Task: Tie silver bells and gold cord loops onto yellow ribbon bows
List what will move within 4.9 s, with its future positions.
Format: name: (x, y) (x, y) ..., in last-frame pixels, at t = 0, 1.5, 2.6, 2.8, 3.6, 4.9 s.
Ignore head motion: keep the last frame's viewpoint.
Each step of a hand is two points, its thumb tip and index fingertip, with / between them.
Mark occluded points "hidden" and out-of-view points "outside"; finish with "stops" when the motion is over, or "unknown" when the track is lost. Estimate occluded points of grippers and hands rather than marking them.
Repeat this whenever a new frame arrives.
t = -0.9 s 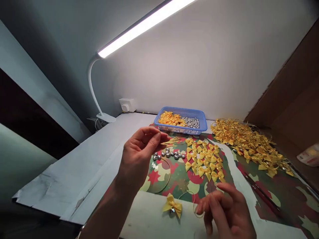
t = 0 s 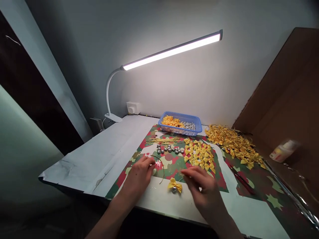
gold cord loop: (162, 167) (184, 186) (181, 206) (180, 208) (181, 208) (181, 212)
sewing needle with thread: hidden (172, 170) (183, 188) (183, 189) hidden hidden
left hand: (159, 164)/(158, 162) (169, 191)/(170, 202) (181, 203)/(175, 223) (182, 202)/(177, 220) (177, 208)/(179, 221) (180, 211)/(179, 227)
right hand: (185, 177)/(178, 176) (202, 177)/(200, 184) (185, 206)/(182, 207) (184, 207)/(180, 206) (183, 207)/(183, 213) (183, 212)/(184, 220)

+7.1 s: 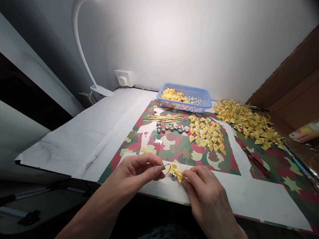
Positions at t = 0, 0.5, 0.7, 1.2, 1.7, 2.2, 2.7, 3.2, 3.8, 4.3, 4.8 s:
yellow ribbon bow with silver bell: (176, 173) (174, 176) (175, 176) (178, 186) (179, 193) (179, 193) (178, 196) (180, 195) (182, 194) (180, 187) (176, 182)
gold cord loop: (168, 168) (169, 178) (172, 188) (181, 198) (183, 207) (180, 209) (179, 211) (182, 212) (181, 213) (182, 200) (174, 194)
sewing needle with thread: hidden hidden hidden (183, 170) (182, 175) (182, 177) (182, 178) (185, 178) (185, 178) (182, 184) (179, 189)
left hand: (166, 166)/(165, 174) (167, 180)/(166, 190) (169, 192)/(168, 201) (178, 195)/(180, 209) (176, 197)/(179, 216) (175, 199)/(180, 216) (173, 197)/(180, 218) (175, 206)/(183, 217) (181, 198)/(183, 210) (180, 187)/(178, 197) (174, 183)/(170, 191)
right hand: (190, 178)/(182, 179) (184, 177)/(181, 183) (188, 177)/(184, 185) (188, 188)/(185, 193) (188, 195)/(186, 204) (184, 194)/(183, 204) (187, 193)/(183, 204) (186, 195)/(183, 201) (184, 194)/(182, 199) unknown

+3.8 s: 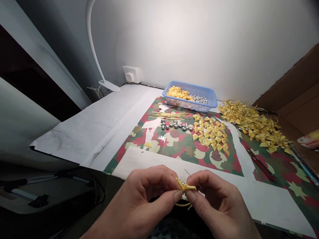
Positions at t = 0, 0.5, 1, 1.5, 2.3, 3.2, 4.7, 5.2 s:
yellow ribbon bow with silver bell: (185, 187) (183, 180) (179, 175) (180, 175) (179, 176) (178, 180) (183, 186) (176, 199)
gold cord loop: (183, 204) (184, 192) (177, 187) (178, 188) (178, 188) (170, 194) (173, 203) (168, 217)
sewing needle with thread: (187, 173) (184, 178) (182, 182) (182, 184) (182, 183) (180, 185) hidden hidden
left hand: (183, 191)/(185, 202) (183, 181)/(180, 190) (176, 176)/(173, 184) (178, 176)/(175, 181) (178, 176)/(175, 184) (179, 184)/(176, 192) (183, 192)/(179, 201) (174, 196)/(168, 209)

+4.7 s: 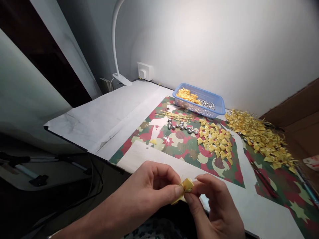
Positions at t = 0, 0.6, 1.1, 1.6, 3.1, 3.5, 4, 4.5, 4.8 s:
yellow ribbon bow with silver bell: (187, 186) (181, 196) (173, 175) (183, 172) (212, 208) (216, 226) (204, 204) (197, 199) (194, 190)
gold cord loop: (177, 200) (174, 211) (172, 185) (178, 183) (201, 221) outside (200, 211) (193, 206) (193, 196)
sewing needle with thread: hidden hidden hidden (210, 180) (184, 105) (197, 105) (201, 139) (208, 186) hidden
left hand: (188, 190)/(182, 199) (180, 193)/(174, 205) (170, 172)/(165, 185) (182, 171)/(175, 181) (204, 211)/(198, 211) (203, 233)/(202, 234) (192, 199)/(188, 211) (189, 193)/(186, 206) (187, 187)/(186, 199)
right hand: (190, 193)/(198, 182) (178, 197)/(173, 200) unknown

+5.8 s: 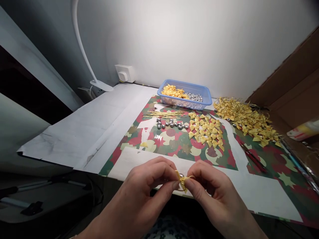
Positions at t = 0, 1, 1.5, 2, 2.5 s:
yellow ribbon bow with silver bell: (182, 181) (179, 185) (181, 187) (177, 183) (173, 182)
gold cord loop: (190, 177) (191, 178) (192, 179) (179, 187) hidden
left hand: (175, 179)/(180, 193) (180, 175)/(178, 203) (180, 180)/(176, 198) (180, 177)/(169, 179) (173, 175)/(166, 176)
right hand: (187, 178)/(189, 190) (180, 185)/(182, 198) (178, 195)/(189, 199) (192, 175)/(187, 175) (184, 198)/(177, 209)

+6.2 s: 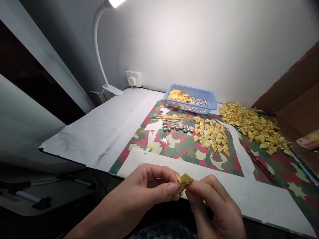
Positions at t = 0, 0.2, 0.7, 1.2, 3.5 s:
left hand: (183, 187)/(182, 193) (183, 189)/(183, 191) (180, 192)/(178, 197) (179, 194)/(178, 196) (179, 179)/(177, 191)
right hand: (190, 189)/(181, 189) (190, 189)/(182, 190) (188, 188)/(180, 189) (189, 191)/(182, 199) (191, 184)/(182, 182)

